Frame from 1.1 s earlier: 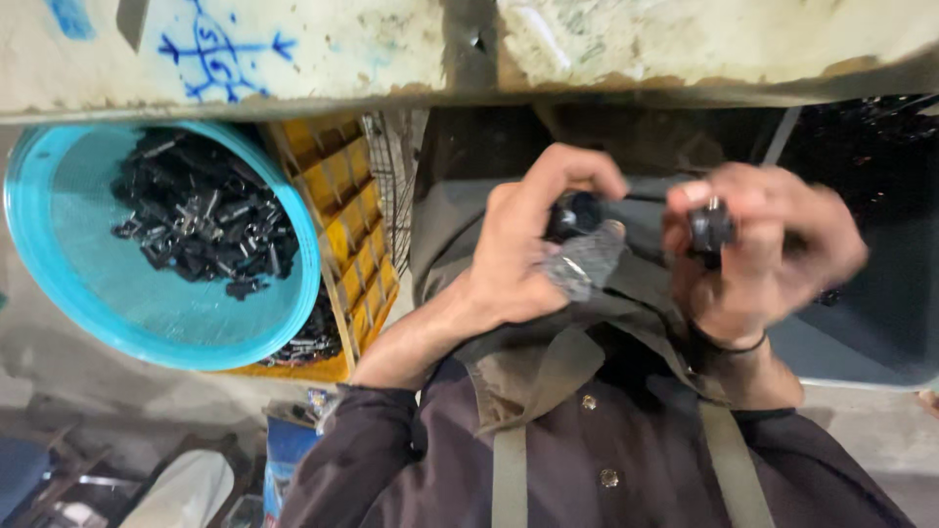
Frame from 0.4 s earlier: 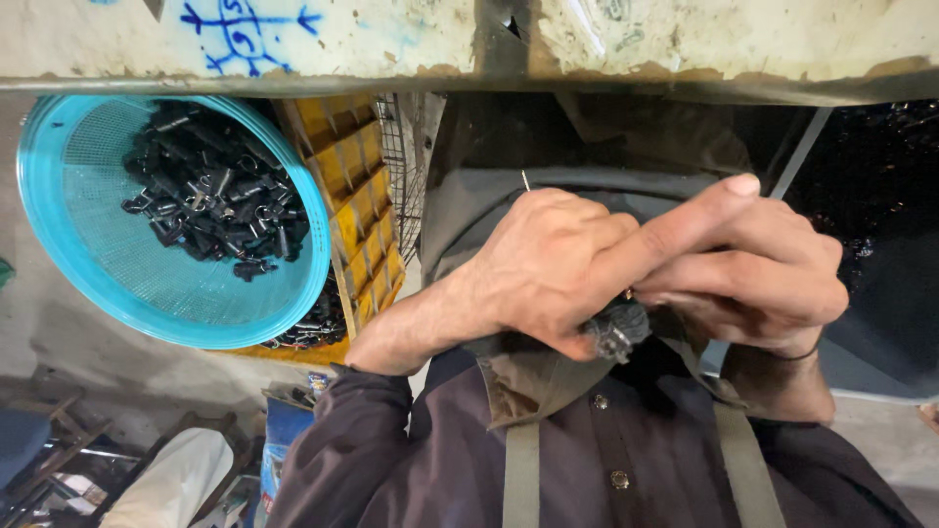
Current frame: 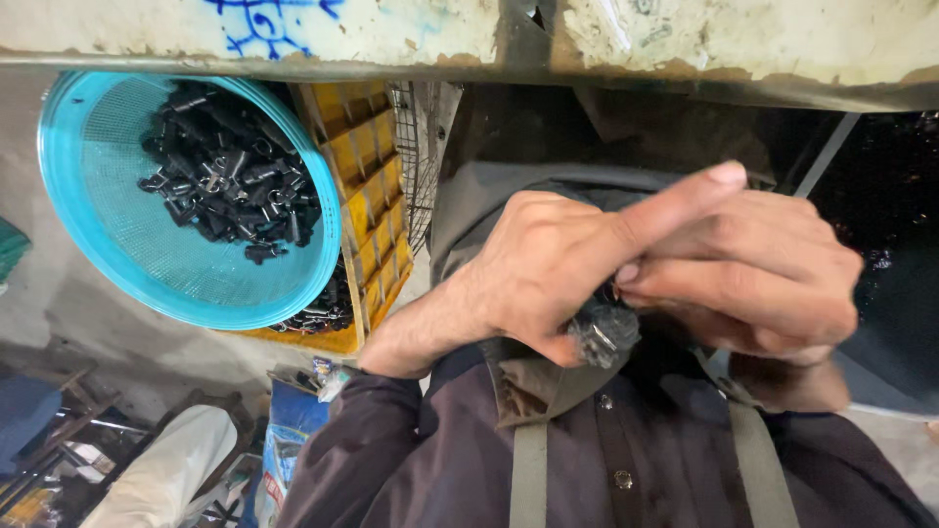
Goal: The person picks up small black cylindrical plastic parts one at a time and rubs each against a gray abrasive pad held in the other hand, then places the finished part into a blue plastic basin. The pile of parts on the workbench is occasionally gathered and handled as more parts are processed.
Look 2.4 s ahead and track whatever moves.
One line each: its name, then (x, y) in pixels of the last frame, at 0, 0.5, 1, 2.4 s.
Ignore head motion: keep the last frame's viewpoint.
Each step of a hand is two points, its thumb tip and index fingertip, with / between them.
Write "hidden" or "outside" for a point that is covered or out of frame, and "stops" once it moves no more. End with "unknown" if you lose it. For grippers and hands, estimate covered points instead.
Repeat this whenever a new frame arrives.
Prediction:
gray abrasive pad: (603, 333) (293, 213) outside (588, 324)
bunch of small black plastic parts: hidden (726, 184) (783, 237) hidden
left hand: (593, 363)/(676, 182) (285, 205)/(206, 126) outside (566, 340)/(677, 188)
right hand: (644, 291)/(644, 271) (775, 166)/(745, 83) (840, 216)/(804, 169) (636, 286)/(626, 260)

